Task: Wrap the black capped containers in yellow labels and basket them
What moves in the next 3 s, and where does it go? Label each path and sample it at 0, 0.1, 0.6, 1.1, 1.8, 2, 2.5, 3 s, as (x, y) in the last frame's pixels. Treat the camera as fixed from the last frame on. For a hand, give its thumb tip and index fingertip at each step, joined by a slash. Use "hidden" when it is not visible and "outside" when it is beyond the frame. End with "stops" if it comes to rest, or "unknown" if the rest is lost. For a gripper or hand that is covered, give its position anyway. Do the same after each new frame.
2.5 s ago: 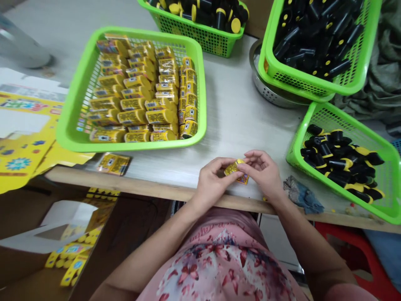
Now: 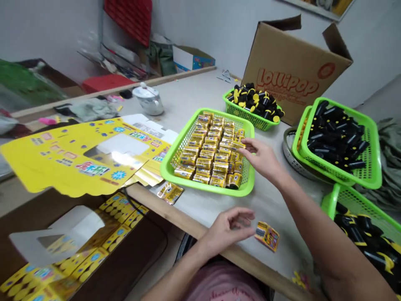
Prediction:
yellow label sleeve: (268, 236) (268, 236) (268, 236) (260, 227) (274, 234) (270, 228) (275, 235) (276, 238)
black container with yellow cap: hidden hidden hidden hidden hidden hidden (346, 238) (307, 237)
left hand: (257, 232)/(254, 215) (257, 230)/(254, 216) (258, 223)/(254, 215) (283, 246)/(273, 237) (296, 246)/(287, 243) (291, 240)/(284, 243) (295, 248)/(289, 244) (296, 249)/(290, 246)
right hand: (240, 153)/(240, 146) (230, 148)/(229, 144) (284, 222)/(280, 220) (282, 248)/(274, 238) (355, 286)/(351, 287) (360, 246)/(354, 243) (355, 240)/(347, 226) (317, 234)/(305, 228)

